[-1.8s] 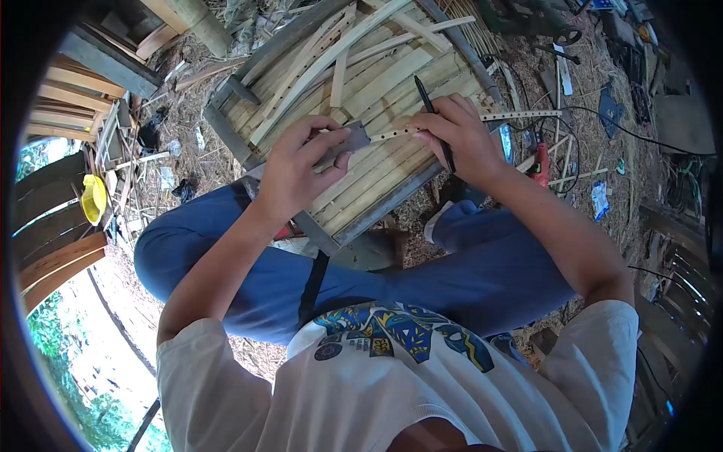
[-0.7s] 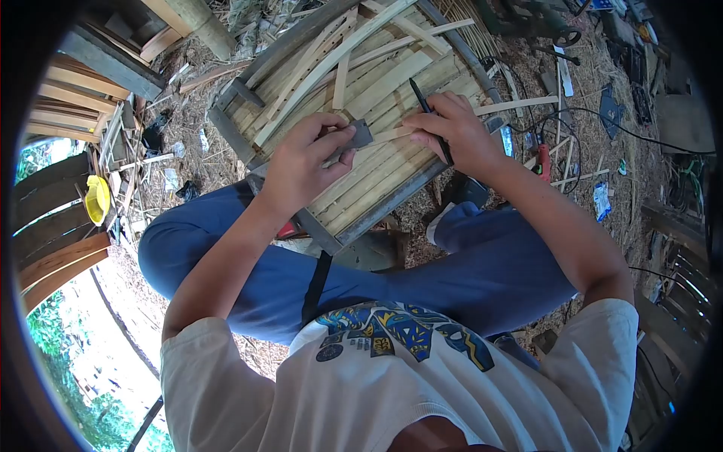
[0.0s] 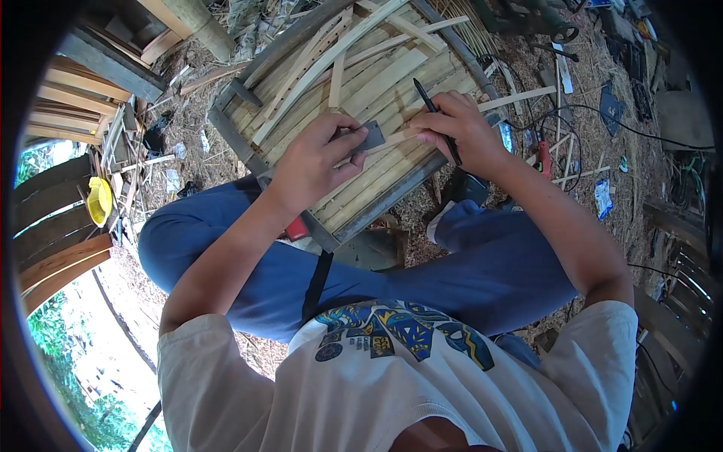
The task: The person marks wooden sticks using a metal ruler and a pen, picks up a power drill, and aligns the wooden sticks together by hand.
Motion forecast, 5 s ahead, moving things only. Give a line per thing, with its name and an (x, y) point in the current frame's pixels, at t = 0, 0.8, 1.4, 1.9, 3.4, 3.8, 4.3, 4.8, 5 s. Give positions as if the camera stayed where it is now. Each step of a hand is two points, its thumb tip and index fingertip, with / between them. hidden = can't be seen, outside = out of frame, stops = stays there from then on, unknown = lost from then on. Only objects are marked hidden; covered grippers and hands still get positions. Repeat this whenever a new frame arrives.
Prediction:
metal ruler: (372, 136) (367, 147) stops
left hand: (358, 157)/(365, 134) (353, 169)/(362, 144) (351, 173)/(359, 149) stops

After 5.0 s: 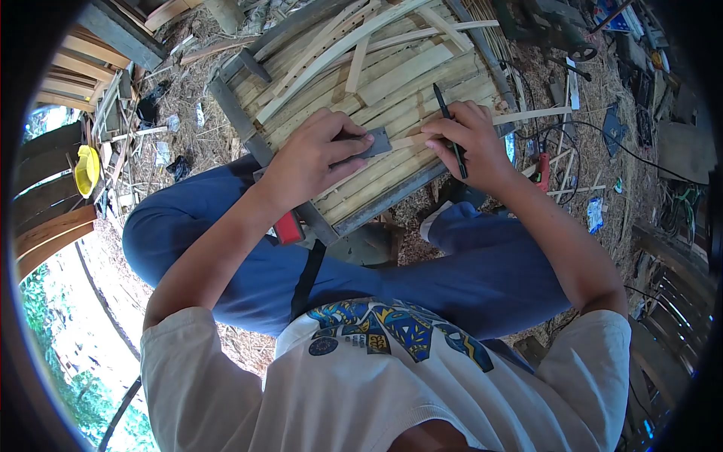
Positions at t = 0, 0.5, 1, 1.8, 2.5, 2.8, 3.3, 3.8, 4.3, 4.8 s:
black pen: (451, 130) (452, 124) (447, 119) (447, 144) stops
thin wooden stick with drilled holes: (500, 119) (499, 116) (499, 111) (478, 109) (473, 106) (473, 105) (476, 109) stops
right hand: (433, 143)/(429, 130) (431, 133)/(421, 103) (416, 132)/(414, 126) (412, 151)/(421, 143) stops

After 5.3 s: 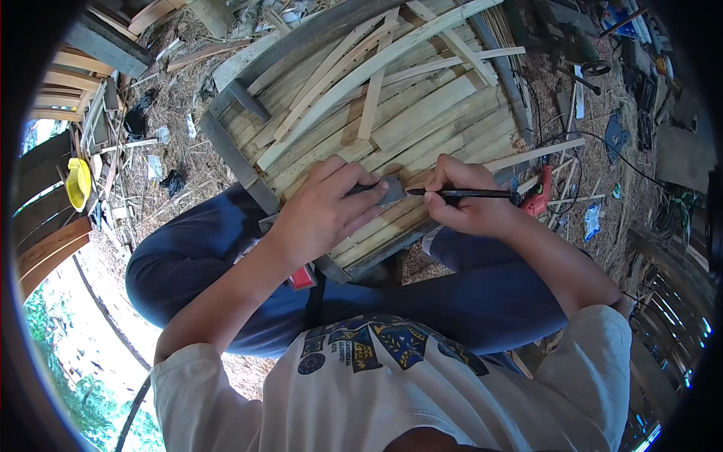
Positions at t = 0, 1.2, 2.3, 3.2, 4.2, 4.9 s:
metal ruler: (392, 189) (392, 189) (392, 189) (375, 182) (379, 191) (387, 184)
thin wooden stick with drilled holes: (500, 164) (502, 165) (504, 166) (522, 170) stops
left hand: (374, 214)/(385, 190) (374, 214)/(385, 190) (375, 213)/(386, 191) (359, 207)/(367, 187) (360, 211)/(373, 197) (364, 205)/(380, 189)
right hand: (428, 203)/(438, 189) (427, 201)/(439, 191) (427, 195)/(436, 186) (447, 192)/(447, 180) (443, 189)/(441, 174) (443, 190)/(438, 177)

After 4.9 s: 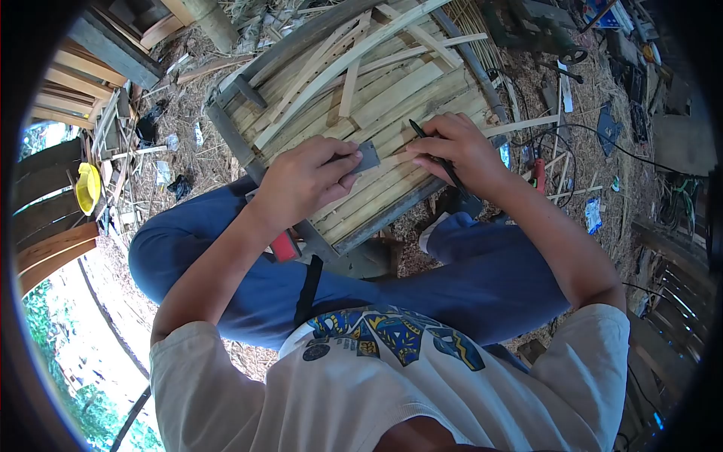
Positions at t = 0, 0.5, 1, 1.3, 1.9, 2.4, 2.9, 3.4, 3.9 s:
left hand: (347, 177)/(360, 159) (353, 174)/(363, 155) (339, 171)/(366, 151) (332, 174)/(360, 153) (340, 177)/(366, 154) stops

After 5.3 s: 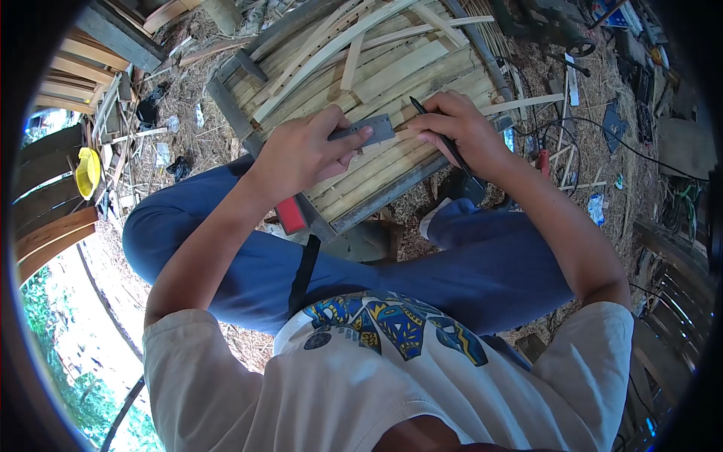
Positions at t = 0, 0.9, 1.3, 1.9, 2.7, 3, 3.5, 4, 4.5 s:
black pen: (444, 137) (444, 137) (444, 136) (444, 137) (443, 135) (443, 135) (443, 135) (443, 131) (462, 118)
right hand: (422, 138)/(414, 123) (423, 137)/(414, 124) (422, 137)/(415, 124) (422, 138)/(415, 123) (422, 137)/(415, 124) (422, 137)/(415, 124) (422, 137)/(417, 125) (424, 132)/(412, 117) (423, 123)/(413, 112)

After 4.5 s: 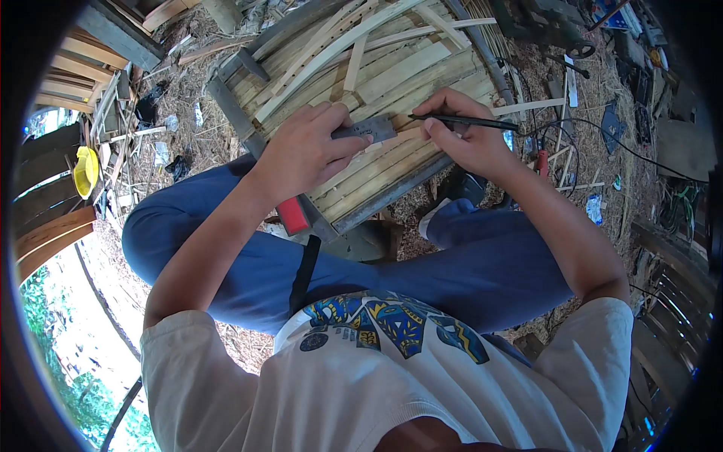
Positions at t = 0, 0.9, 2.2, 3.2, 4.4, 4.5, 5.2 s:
black pen: (464, 120) (450, 132) (451, 139) (452, 147) (457, 128) (457, 128) (441, 139)
thin wooden stick with drilled holes: (498, 111) (491, 107) (484, 105) (472, 102) (483, 99) (484, 99) (488, 107)
right hand: (426, 125)/(416, 113) (414, 139)/(425, 131) (413, 144)/(420, 134) (416, 154)/(425, 142) (416, 128)/(410, 119) (415, 128)/(411, 117) (415, 144)/(409, 131)

